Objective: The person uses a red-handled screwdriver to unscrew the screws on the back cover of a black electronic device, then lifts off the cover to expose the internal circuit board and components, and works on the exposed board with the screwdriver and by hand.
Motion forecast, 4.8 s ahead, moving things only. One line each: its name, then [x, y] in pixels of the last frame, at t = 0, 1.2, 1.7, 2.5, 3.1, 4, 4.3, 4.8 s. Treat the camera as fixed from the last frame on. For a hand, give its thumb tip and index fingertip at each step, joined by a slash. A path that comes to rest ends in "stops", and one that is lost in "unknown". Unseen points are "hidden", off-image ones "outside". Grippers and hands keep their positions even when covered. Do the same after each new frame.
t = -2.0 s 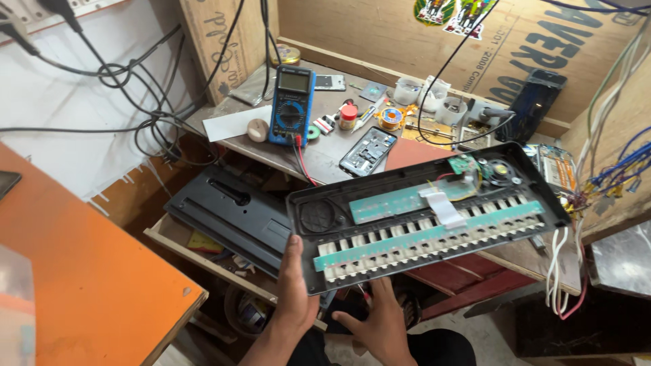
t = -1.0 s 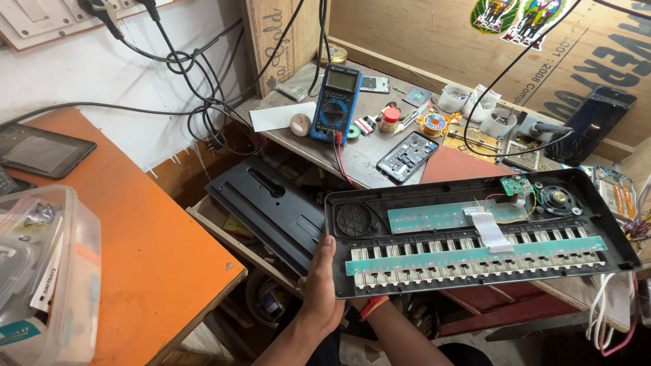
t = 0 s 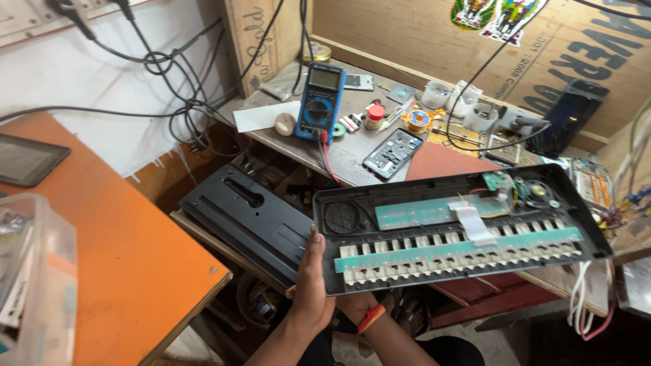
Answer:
open black toy keyboard body with circuit boards: [458, 228] [400, 221] [397, 221] [399, 224] [400, 222] [405, 220] stops
red-handled screwdriver: hidden [499, 274] [471, 199] [468, 212] [444, 203] [468, 270] [467, 200] [448, 189]
left hand: [314, 239]/[322, 229] [299, 240]/[311, 228] [317, 264]/[305, 237] [319, 271]/[305, 240] [320, 269]/[308, 240] [328, 265]/[314, 234] [326, 261]/[311, 231] [325, 260]/[312, 231]
right hand: [350, 252]/[328, 240] [484, 302]/[491, 256] [440, 215]/[443, 202] [443, 224]/[441, 211] [415, 228]/[420, 206] [443, 257]/[443, 246] [427, 215]/[446, 192] [427, 182]/[441, 176]

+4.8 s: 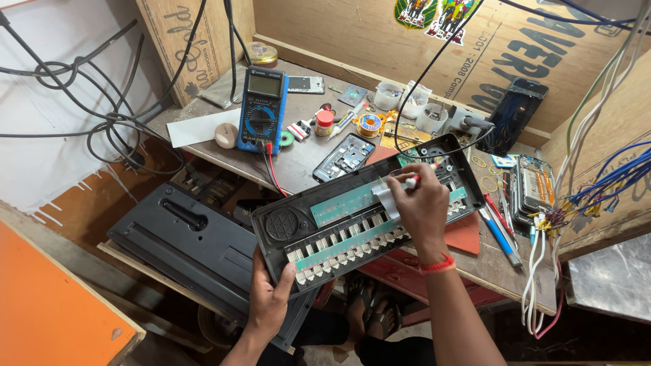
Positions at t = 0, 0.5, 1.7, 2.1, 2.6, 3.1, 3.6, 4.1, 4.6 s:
open black toy keyboard body with circuit boards: [367, 213] [368, 213] [366, 212] [366, 212] [366, 214] [361, 216] [352, 215] stops
red-handled screwdriver: [409, 183] [428, 172] [434, 176] [462, 181] [499, 191] [486, 174] [476, 176] [463, 171] [456, 159]
left hand: [292, 265]/[277, 235] [292, 265]/[276, 235] [292, 264]/[278, 236] [292, 264]/[276, 235] [289, 261]/[279, 233] [273, 257]/[269, 230] [265, 257]/[261, 229] [258, 250]/[254, 225] [388, 231]/[370, 182]
right hand: [389, 177]/[401, 171] [409, 171]/[419, 163] [413, 168]/[426, 163] [459, 167]/[460, 163] [528, 187]/[499, 184] [494, 164]/[510, 163] [481, 166]/[496, 169] [464, 162]/[479, 152] [448, 153]/[468, 148]

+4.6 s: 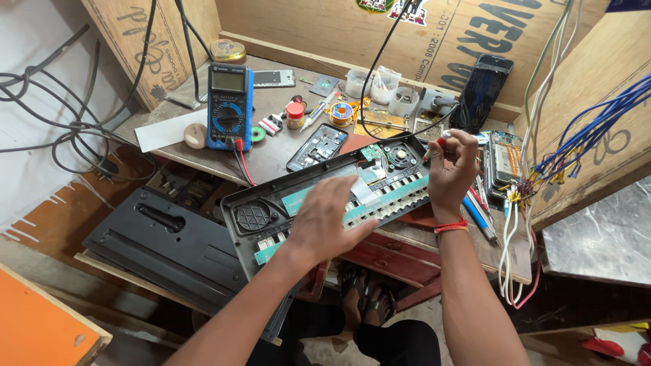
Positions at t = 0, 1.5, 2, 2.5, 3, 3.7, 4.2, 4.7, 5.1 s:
left hand: [376, 223]/[354, 175] [392, 224]/[383, 184] [391, 224]/[382, 184] [391, 223]/[382, 183] stops
right hand: [431, 140]/[449, 133] [425, 157]/[449, 136] [427, 157]/[454, 132] [426, 155]/[450, 131] [424, 155]/[444, 130] [422, 156]/[451, 130] [422, 154]/[450, 128] [425, 156]/[449, 128] [418, 157]/[449, 128]

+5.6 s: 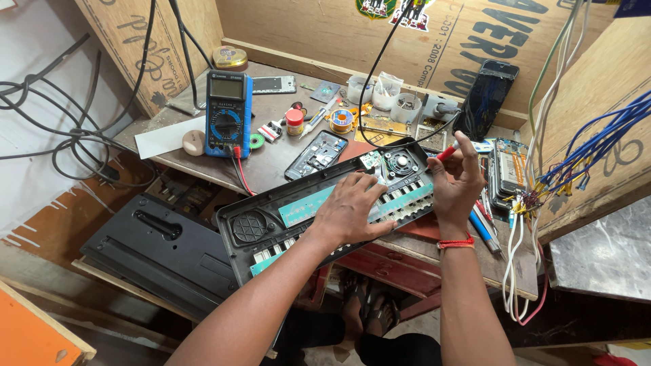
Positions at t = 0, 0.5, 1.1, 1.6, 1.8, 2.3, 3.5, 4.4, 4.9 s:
open black toy keyboard body with circuit boards: [335, 211] [336, 212] [335, 212] [340, 210] [345, 209] [354, 206] stops
red-handled screwdriver: [444, 155] [447, 152] [449, 153] [467, 161] [438, 164] [434, 161] [465, 171] [436, 159] [430, 160]
left hand: [391, 227]/[383, 189] [392, 227]/[384, 188] [392, 227]/[384, 188] [397, 224]/[388, 186] [401, 223]/[392, 184] stops
right hand: [431, 158]/[458, 132] [433, 159]/[463, 132] [436, 158]/[466, 132] [443, 151]/[444, 149] [427, 173]/[431, 173] [427, 168]/[436, 167] [469, 178]/[465, 166] [431, 160]/[450, 147] [418, 160]/[441, 148]

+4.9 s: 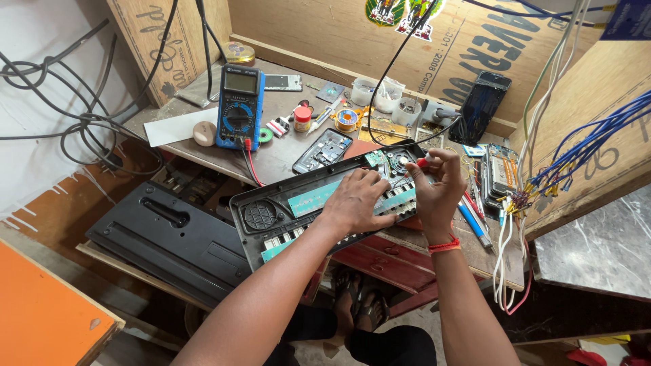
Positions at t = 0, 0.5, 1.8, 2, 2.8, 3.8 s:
right hand: [407, 164]/[430, 154] [407, 166]/[423, 152] [412, 161]/[421, 149] stops

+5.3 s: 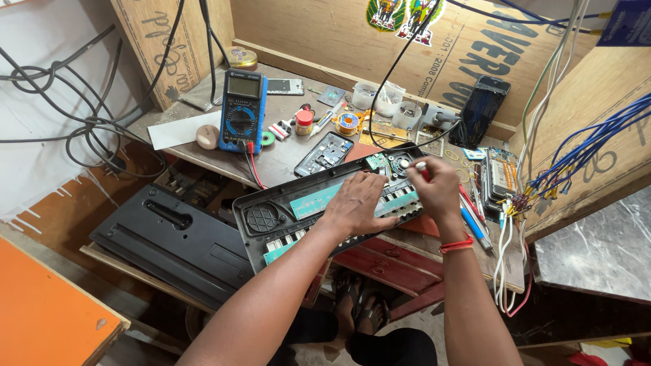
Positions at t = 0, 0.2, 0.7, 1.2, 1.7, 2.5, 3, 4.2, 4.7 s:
red-handled screwdriver: [422, 171] [404, 182] [456, 197] [493, 208] [436, 169] [418, 169] [415, 167] [405, 167] [404, 168]
left hand: [395, 223]/[383, 178] [396, 223]/[381, 171] [396, 224]/[382, 175] [396, 219]/[385, 170] [377, 219]/[369, 190] [379, 224]/[370, 195] stops
right hand: [409, 170]/[410, 166] [395, 185]/[407, 187] [445, 198]/[446, 194] [479, 209]/[481, 198] [434, 167]/[453, 162] [414, 166]/[434, 163] [407, 165]/[428, 161] [398, 166]/[416, 159] [401, 169]/[414, 159]

